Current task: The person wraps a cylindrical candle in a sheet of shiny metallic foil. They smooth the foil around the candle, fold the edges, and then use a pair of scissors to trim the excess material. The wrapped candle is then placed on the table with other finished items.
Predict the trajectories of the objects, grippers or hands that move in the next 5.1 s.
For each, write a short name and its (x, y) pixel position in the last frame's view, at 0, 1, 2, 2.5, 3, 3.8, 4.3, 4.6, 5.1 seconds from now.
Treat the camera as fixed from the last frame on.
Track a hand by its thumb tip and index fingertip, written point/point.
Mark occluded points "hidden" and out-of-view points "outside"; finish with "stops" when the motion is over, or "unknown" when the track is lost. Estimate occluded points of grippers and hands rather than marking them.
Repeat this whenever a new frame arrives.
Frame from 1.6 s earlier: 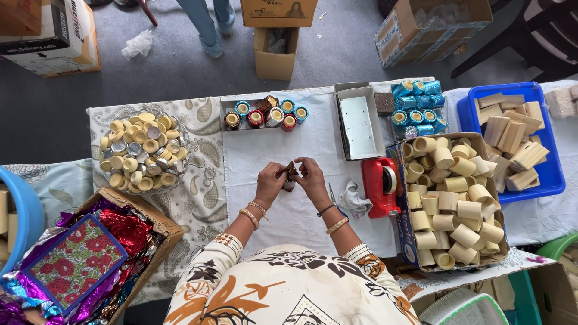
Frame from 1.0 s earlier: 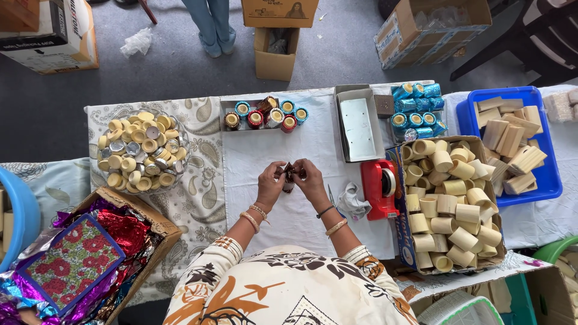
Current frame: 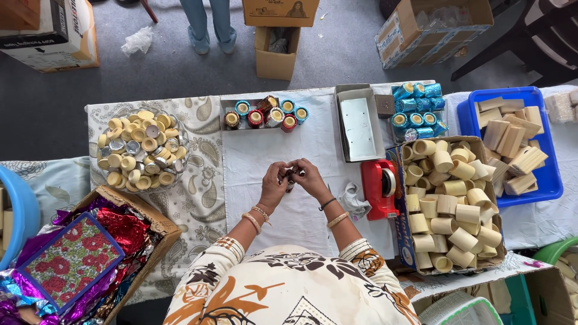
left hand: (287, 178)/(286, 166) (287, 177)/(288, 174) (288, 183)/(293, 171) (290, 182)/(293, 177) (292, 183)/(293, 178) (287, 187)/(293, 178) (281, 183)/(284, 169) (288, 196)/(290, 174) (288, 197)/(287, 176)
right hand: (291, 175)/(288, 166) (295, 181)/(292, 176) (299, 181)/(293, 170) (298, 179)/(294, 173) (296, 181)/(292, 170) (303, 188)/(295, 178) stops

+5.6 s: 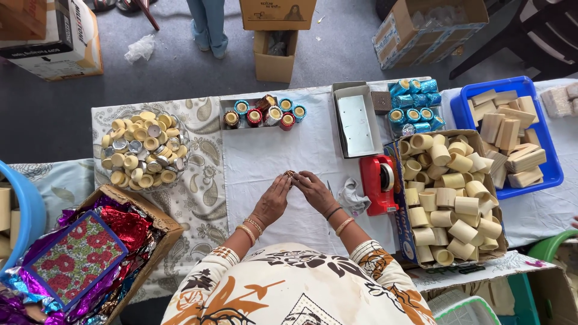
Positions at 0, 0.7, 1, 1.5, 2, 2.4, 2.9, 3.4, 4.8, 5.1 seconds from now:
right hand: (304, 187)/(292, 177) (309, 183)/(291, 169) (309, 185)/(292, 170) (369, 186)/(367, 180) (391, 198)/(393, 199) (394, 204)/(395, 202) (390, 212)/(390, 211) (316, 190)/(317, 190) (295, 177)/(306, 169) (302, 179)/(307, 176)

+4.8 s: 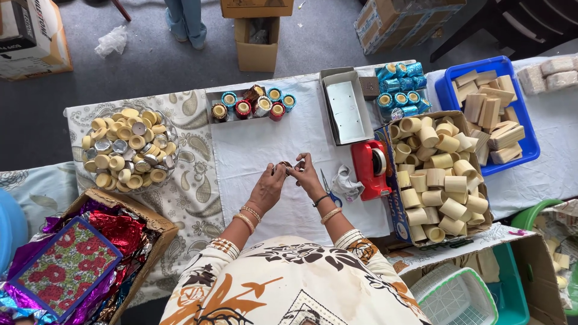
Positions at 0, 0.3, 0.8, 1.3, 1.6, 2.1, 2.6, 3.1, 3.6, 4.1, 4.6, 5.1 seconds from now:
brown foil-wrapped candle: (284, 170) (283, 173) (281, 166) (284, 170) (286, 163) (286, 161) (290, 157) (290, 158) (290, 155) (285, 155) stops
left hand: (276, 180)/(283, 167) (274, 184)/(279, 165) (285, 173)/(283, 156) (266, 166)/(274, 161) (264, 170)/(261, 159) (281, 164)/(282, 156) (281, 159)/(286, 156) (286, 158)/(285, 153) (286, 153)/(284, 151) (282, 168)/(287, 161) (282, 165)/(285, 160) (278, 165)/(286, 162)
right hand: (286, 169)/(297, 160) (293, 171)/(297, 167) (301, 177)/(294, 181) (279, 178)/(286, 157) (278, 169)/(282, 150) (295, 164)/(289, 149) (296, 150)/(293, 144) (302, 151)/(301, 143) (286, 160)/(291, 145) (286, 159)/(290, 147) (301, 159)/(304, 154) (296, 164)/(294, 155)

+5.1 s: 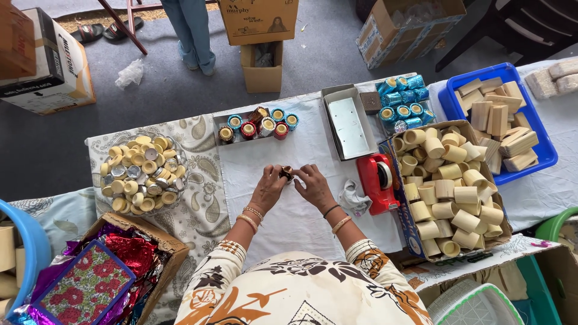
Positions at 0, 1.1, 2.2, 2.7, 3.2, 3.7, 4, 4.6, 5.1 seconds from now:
left hand: (279, 181)/(287, 177) (283, 181)/(289, 176) (278, 171)/(275, 166) (287, 181)/(289, 171) (285, 183)/(286, 174) (277, 181)/(285, 167) (282, 179)/(285, 171) (280, 189)/(282, 166) (281, 181)/(282, 176)
right hand: (296, 179)/(293, 170) (290, 166)/(291, 166) (299, 166)/(298, 161) (294, 181)/(290, 172) (293, 179)/(290, 174) (291, 182)/(287, 168) (292, 182)/(290, 173) (295, 181)/(292, 170) (287, 181)/(285, 174)

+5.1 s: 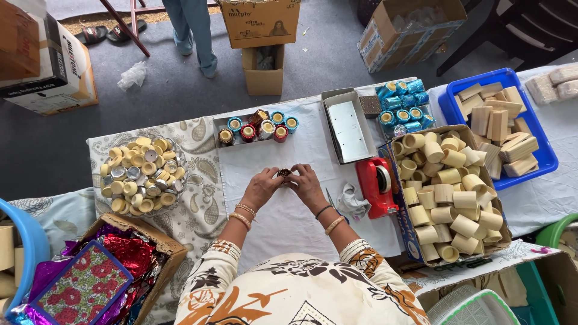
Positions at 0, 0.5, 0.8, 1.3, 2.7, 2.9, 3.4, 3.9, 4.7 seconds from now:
left hand: (280, 183)/(281, 178) (280, 182)/(281, 172) (284, 172)/(281, 172) (286, 176)/(284, 172) (278, 184)/(282, 181) (275, 185)/(282, 182) (274, 192)/(275, 181) (235, 247)/(236, 241) (234, 242)/(234, 233)
right hand: (287, 183)/(285, 176) (290, 173)/(293, 166) (288, 172)/(289, 169) (292, 173)/(292, 170) (289, 185)/(288, 179) (288, 185)/(288, 181) (294, 173)/(293, 169) (293, 165)/(288, 159) (271, 187)/(276, 170)

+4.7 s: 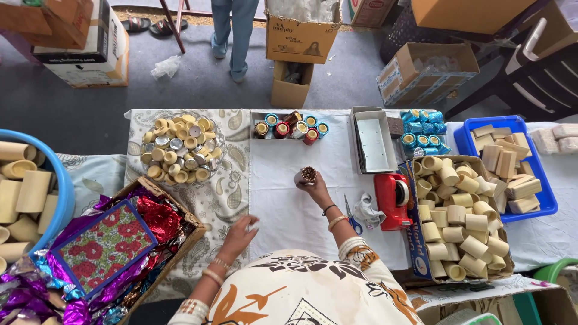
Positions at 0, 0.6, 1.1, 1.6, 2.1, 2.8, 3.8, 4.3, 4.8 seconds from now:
brown foil-wrapped candle: (307, 177) (306, 179) (312, 182) (314, 181) (314, 180) (324, 189) (317, 176) (317, 177) (317, 170)
left hand: (257, 230)/(258, 220) (291, 175)/(305, 166) (299, 183)/(309, 175) (292, 173)/(311, 169) (294, 173)/(311, 170) (322, 207)/(318, 171) (280, 228)/(279, 199) (279, 233)/(282, 204) (276, 226)/(281, 199)
right hand: (297, 184)/(303, 169) (321, 177)/(302, 169) (329, 177)/(307, 181) (339, 176)/(318, 164) (310, 195)/(314, 174) (316, 201)/(321, 177) (309, 182)/(318, 167) (310, 186)/(323, 165) (315, 224)/(316, 210)

